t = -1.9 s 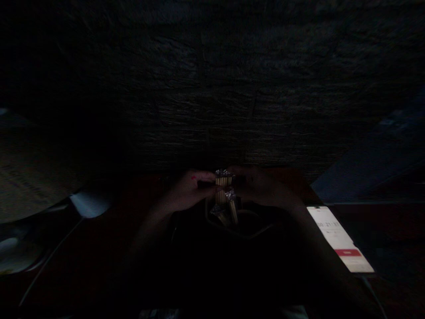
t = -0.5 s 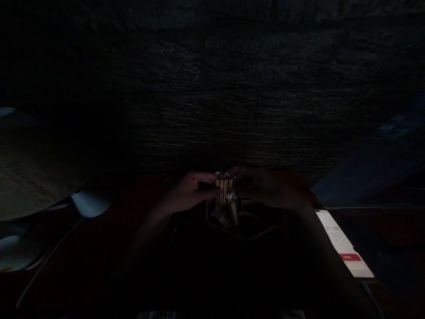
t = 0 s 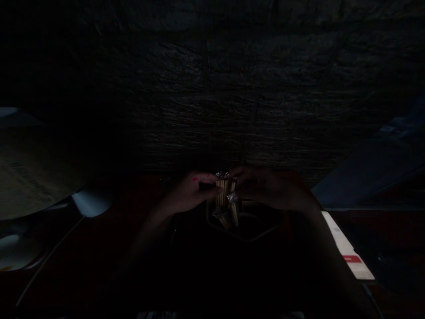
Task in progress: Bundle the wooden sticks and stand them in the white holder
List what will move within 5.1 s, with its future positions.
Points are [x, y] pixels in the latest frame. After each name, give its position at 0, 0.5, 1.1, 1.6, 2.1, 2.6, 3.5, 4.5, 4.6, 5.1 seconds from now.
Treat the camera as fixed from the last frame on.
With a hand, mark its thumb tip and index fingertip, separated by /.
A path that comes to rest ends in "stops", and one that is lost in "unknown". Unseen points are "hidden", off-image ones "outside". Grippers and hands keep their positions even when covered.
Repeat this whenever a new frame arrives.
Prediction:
right hand: [234, 195]/[226, 181] [228, 194]/[227, 191] [228, 193]/[225, 189] [229, 192]/[225, 187] [229, 194]/[225, 188] [230, 194]/[228, 185] [231, 194]/[228, 183] [232, 191]/[226, 180] [232, 192]/[228, 181] [232, 190]/[231, 178]

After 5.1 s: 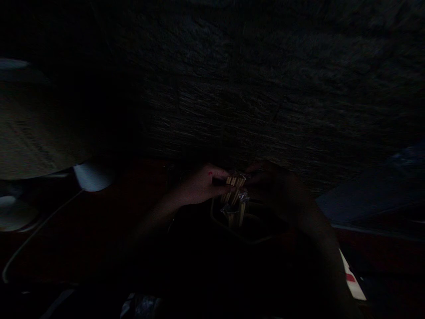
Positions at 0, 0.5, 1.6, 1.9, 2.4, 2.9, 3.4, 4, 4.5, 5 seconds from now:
left hand: [236, 189]/[242, 186] [233, 188]/[240, 185] [232, 188]/[237, 189] [234, 188]/[240, 183] [234, 188]/[235, 191] [235, 191]/[243, 182] [229, 187]/[233, 184] [233, 187]/[237, 185] [233, 186]/[238, 181] [232, 186]/[237, 186]
right hand: [243, 189]/[243, 176] [244, 189]/[244, 185] [248, 190]/[245, 189] [243, 191]/[238, 187] [242, 193]/[237, 187] [240, 196]/[232, 187] [243, 193]/[237, 187] [239, 193]/[232, 189] [240, 190]/[234, 187] [243, 191]/[230, 188]

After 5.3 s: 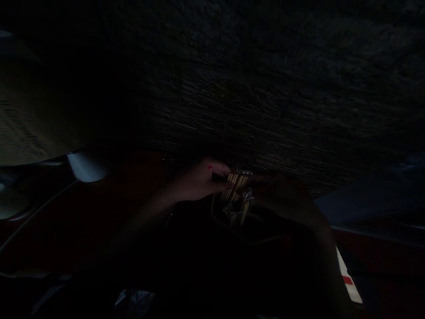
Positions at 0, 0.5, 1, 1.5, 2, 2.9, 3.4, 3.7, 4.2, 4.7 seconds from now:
bundle of plastic-wrapped wooden sticks: [236, 183] [237, 182] [235, 182] [238, 184] [242, 183] [243, 183] [240, 182] [246, 179] [235, 181] [235, 181]
left hand: [234, 186]/[240, 184] [233, 187]/[238, 178] [232, 186]/[238, 179] [236, 186]/[237, 180] [239, 194]/[240, 184] [244, 197]/[242, 190] [236, 193]/[239, 194] [232, 175]/[235, 170] [231, 187]/[234, 180] [228, 182]/[233, 176]
right hand: [244, 192]/[236, 189] [247, 195]/[240, 183] [243, 186]/[237, 170] [242, 188]/[235, 175] [243, 189]/[236, 182] [241, 191]/[233, 177] [240, 185]/[234, 180] [253, 184]/[244, 177] [241, 188]/[232, 179] [240, 188]/[232, 178]

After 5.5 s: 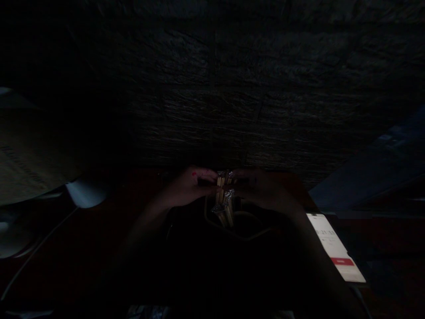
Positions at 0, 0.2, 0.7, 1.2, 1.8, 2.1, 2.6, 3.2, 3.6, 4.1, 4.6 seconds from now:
right hand: [228, 188]/[223, 185] [229, 191]/[225, 185] [231, 192]/[227, 188] [231, 187]/[225, 185] [230, 190]/[224, 182] [236, 192]/[231, 181] [236, 192]/[232, 182] [231, 191]/[229, 187] [242, 183]/[240, 179] [230, 191]/[228, 188] [228, 192]/[224, 189]

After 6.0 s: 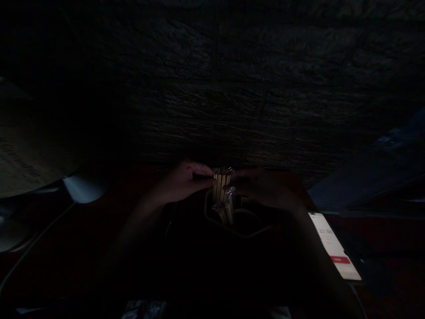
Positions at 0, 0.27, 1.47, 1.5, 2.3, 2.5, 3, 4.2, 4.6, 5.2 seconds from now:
left hand: [217, 182]/[221, 180] [219, 182]/[221, 180] [222, 186]/[225, 184] [222, 186]/[225, 184] [222, 185]/[224, 184] [222, 188]/[227, 184] [227, 184]/[230, 177] [225, 184]/[230, 178] [226, 185]/[231, 179] [221, 184]/[222, 174]
right hand: [228, 190]/[221, 186] [229, 189]/[223, 186] [228, 191]/[222, 187] [228, 191]/[222, 187] [229, 192]/[224, 189] [228, 193]/[221, 190] [227, 193]/[220, 184] [231, 188]/[227, 182] [231, 190]/[228, 183] [236, 190]/[230, 170]

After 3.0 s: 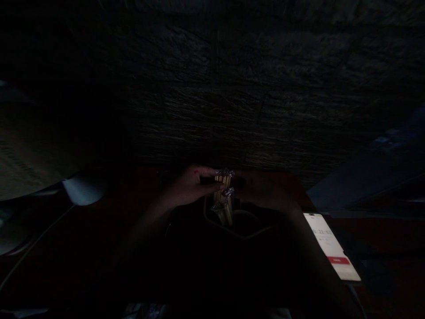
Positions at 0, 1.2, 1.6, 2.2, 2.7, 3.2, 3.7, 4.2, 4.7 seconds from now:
left hand: [226, 185]/[229, 178] [224, 185]/[229, 179] [225, 186]/[230, 180] [220, 185]/[221, 175] [218, 180]/[218, 161] [223, 182]/[224, 166] stops
right hand: [226, 194]/[219, 185] [230, 190]/[226, 184] [230, 192]/[226, 185] [234, 191]/[229, 171] [231, 185]/[227, 162] [229, 185]/[226, 168] [228, 187]/[223, 168] [227, 187]/[224, 168] [230, 191]/[226, 162]

